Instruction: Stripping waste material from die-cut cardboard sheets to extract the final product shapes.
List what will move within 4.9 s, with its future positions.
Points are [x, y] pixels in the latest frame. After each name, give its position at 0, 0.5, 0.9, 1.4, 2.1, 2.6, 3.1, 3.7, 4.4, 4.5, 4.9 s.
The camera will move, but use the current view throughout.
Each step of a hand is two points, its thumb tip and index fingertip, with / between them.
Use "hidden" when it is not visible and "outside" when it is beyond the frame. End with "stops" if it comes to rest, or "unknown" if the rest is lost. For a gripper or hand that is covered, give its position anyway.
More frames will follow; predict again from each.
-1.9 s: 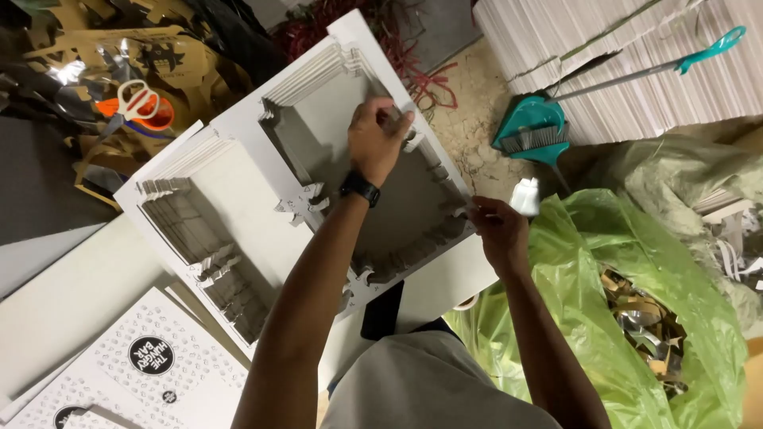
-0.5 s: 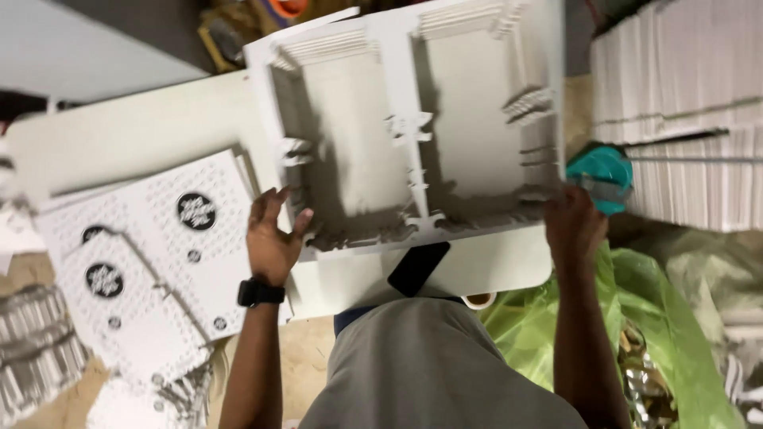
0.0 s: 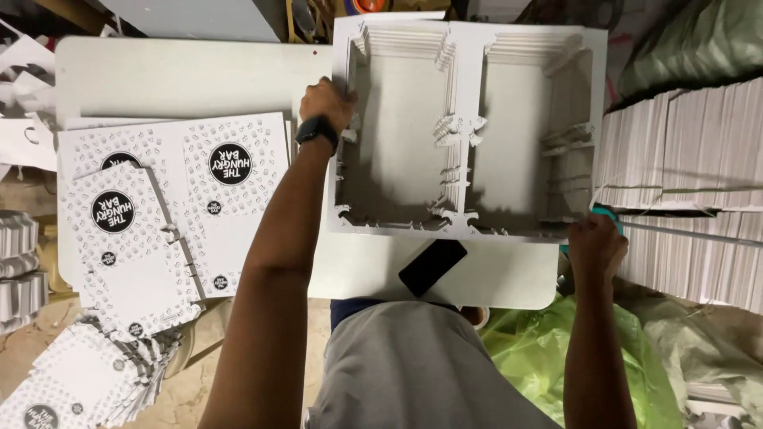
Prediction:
left hand: [357, 91]/[330, 93] [347, 107]/[339, 101] [364, 139]/[347, 72] [349, 146]/[349, 118] [412, 157]/[419, 106] [591, 198]/[626, 197] [616, 144]/[632, 133] [582, 106]/[594, 94] [582, 104]/[597, 88] [577, 102]/[598, 88] [565, 108]/[590, 86]
right hand: [584, 229]/[589, 215] [584, 231]/[586, 222] [582, 227]/[589, 216] [584, 226]/[588, 219] [581, 228]/[589, 211] [575, 226]/[586, 208] [580, 224]/[591, 206] [589, 221]/[595, 205] [590, 223]/[595, 208] [592, 224]/[598, 208] [599, 205]/[612, 187]

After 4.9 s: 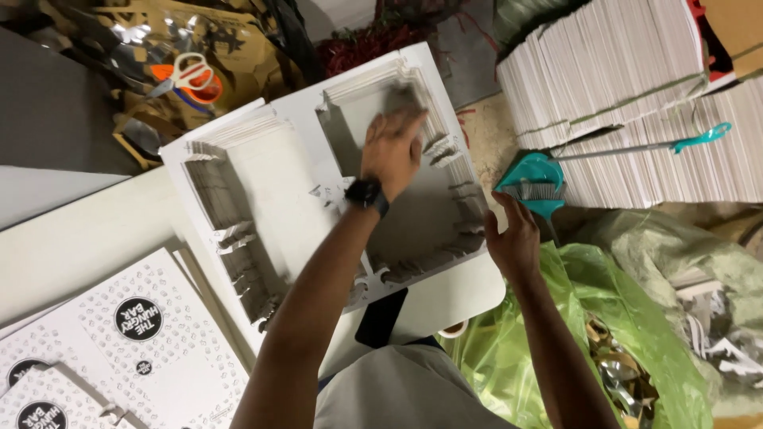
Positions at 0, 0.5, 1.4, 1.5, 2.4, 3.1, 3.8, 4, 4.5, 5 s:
die-cut Hungry Bar box blanks: [66, 405] [66, 405] outside outside outside stops
large printed Hungry Bar sheets: [107, 357] [107, 357] [107, 357] [107, 357] [121, 367] [118, 376] [151, 403] [165, 394] outside [100, 402]
left hand: [417, 137]/[427, 111] [205, 380]/[192, 371] outside outside outside outside outside outside outside outside
right hand: [490, 212]/[492, 192] [464, 196]/[463, 174] outside outside [237, 405]/[268, 364] [225, 427]/[256, 394] [265, 393]/[290, 366] [248, 372]/[276, 346] [161, 394]/[201, 359] [127, 403]/[133, 351]

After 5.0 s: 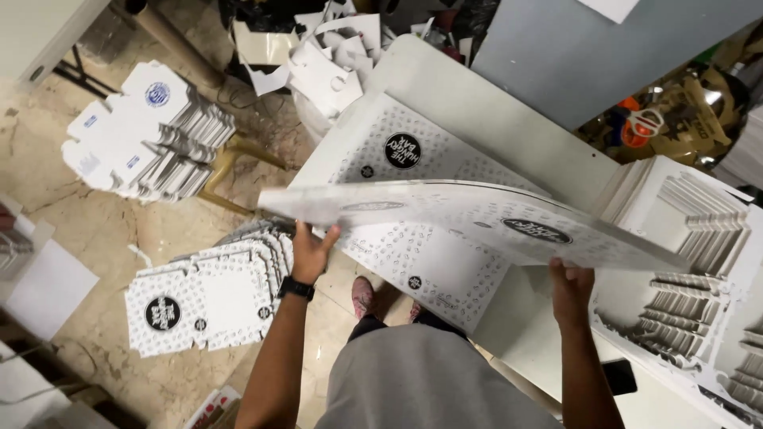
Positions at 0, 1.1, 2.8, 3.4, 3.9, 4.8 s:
large printed Hungry Bar sheets: [459, 217] [413, 213] [402, 209] [398, 203] [407, 200] [436, 201]
left hand: [340, 226]/[314, 202] [360, 286]/[351, 292] [407, 297]/[397, 304] [406, 303]/[400, 315] [440, 312]/[465, 280] [433, 322]/[479, 288]
right hand: [554, 253]/[576, 230] [494, 249]/[487, 252] unknown

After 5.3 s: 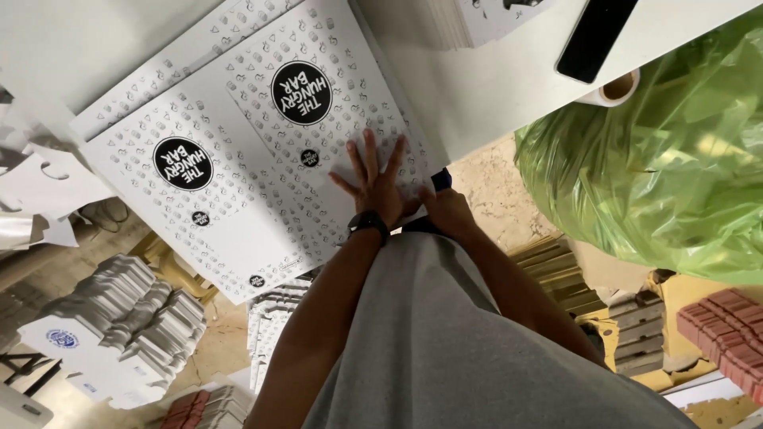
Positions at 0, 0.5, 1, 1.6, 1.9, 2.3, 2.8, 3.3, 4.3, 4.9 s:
large printed Hungry Bar sheets: [253, 153] [254, 161] [258, 169] [260, 168] [251, 171] [244, 157] [249, 163] [260, 155] [255, 159] [261, 173]
die-cut Hungry Bar box blanks: hidden hidden hidden hidden hidden hidden [328, 136] [331, 124] [312, 127] [320, 135]
left hand: [408, 196]/[403, 135] [389, 170]/[391, 126] [400, 194]/[375, 133] [332, 42]/[241, 51] [316, 61]/[243, 63] [366, 114]/[289, 76] [371, 112]/[293, 75] [388, 132]/[305, 75] [386, 141]/[302, 85] [306, 100]/[259, 75]
right hand: [416, 187]/[430, 214] [411, 217]/[413, 204] [384, 93]/[396, 77] [352, 35]/[370, 43] [343, 93]/[362, 94] [358, 27]/[349, 57] [353, 54]/[378, 82] outside/[357, 54] [362, 35]/[382, 52] [337, 76]/[348, 80]

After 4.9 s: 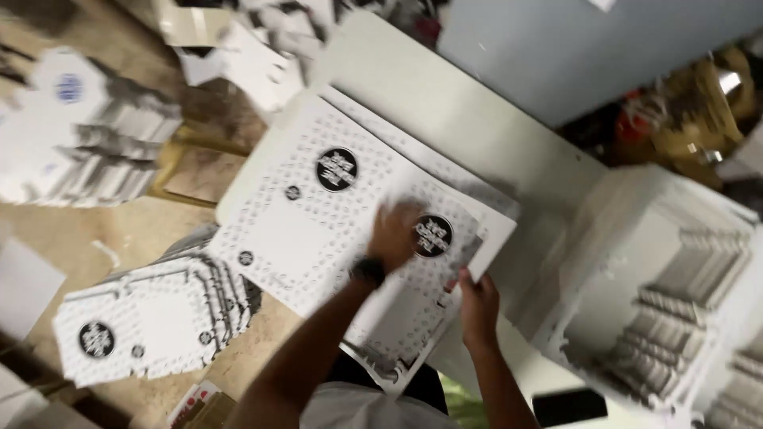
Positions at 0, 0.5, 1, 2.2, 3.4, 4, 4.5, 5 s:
large printed Hungry Bar sheets: [355, 238] [360, 240] [367, 219] [342, 223] [360, 246] [352, 246] [345, 235] [371, 225]
left hand: [421, 246]/[424, 210] [423, 201]/[429, 176] [399, 221]/[399, 226] [381, 206]/[372, 206] [292, 303]/[285, 306] [337, 327]/[329, 324] [313, 310]/[310, 311] [315, 313]/[306, 335]
right hand: [464, 273]/[461, 278] [475, 284]/[483, 290] [391, 232]/[384, 258] [377, 249]/[379, 268] [329, 306]/[336, 320] [320, 321]/[340, 336] [319, 332]/[337, 344] [365, 320]/[371, 310]

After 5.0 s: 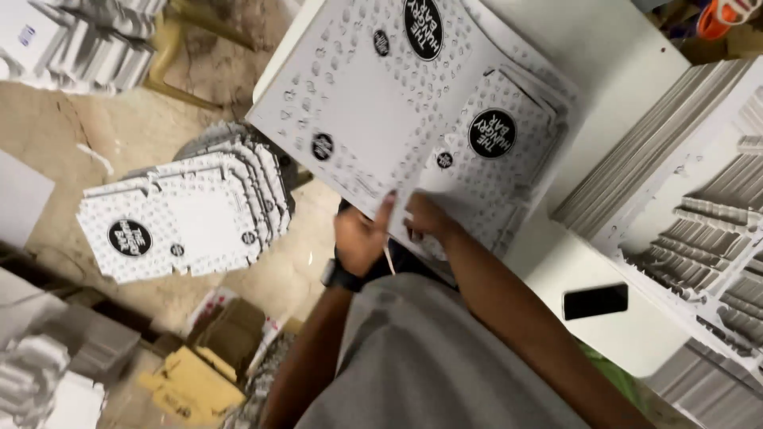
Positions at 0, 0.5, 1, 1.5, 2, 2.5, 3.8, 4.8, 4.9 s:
large printed Hungry Bar sheets: [429, 113] [434, 111] [426, 115] [424, 124] [430, 116] [455, 103] [456, 97] [457, 104] [457, 104]
die-cut Hungry Bar box blanks: [477, 167] [477, 167] [474, 166] [422, 247] [97, 408] [150, 213] stops
left hand: [390, 200]/[376, 224] [354, 206]/[367, 211] [388, 216]/[402, 216] [373, 269]/[372, 268] outside [277, 208]/[298, 212] [384, 191]/[379, 197] [356, 89]/[336, 95] [362, 87]/[344, 95]
right hand: [404, 220]/[408, 211] [427, 246]/[434, 246] [428, 253]/[430, 242] [471, 195]/[483, 179] [482, 231]/[489, 221] [494, 229]/[502, 215] [370, 169]/[385, 108] [345, 112]/[351, 139] [340, 111]/[349, 137]

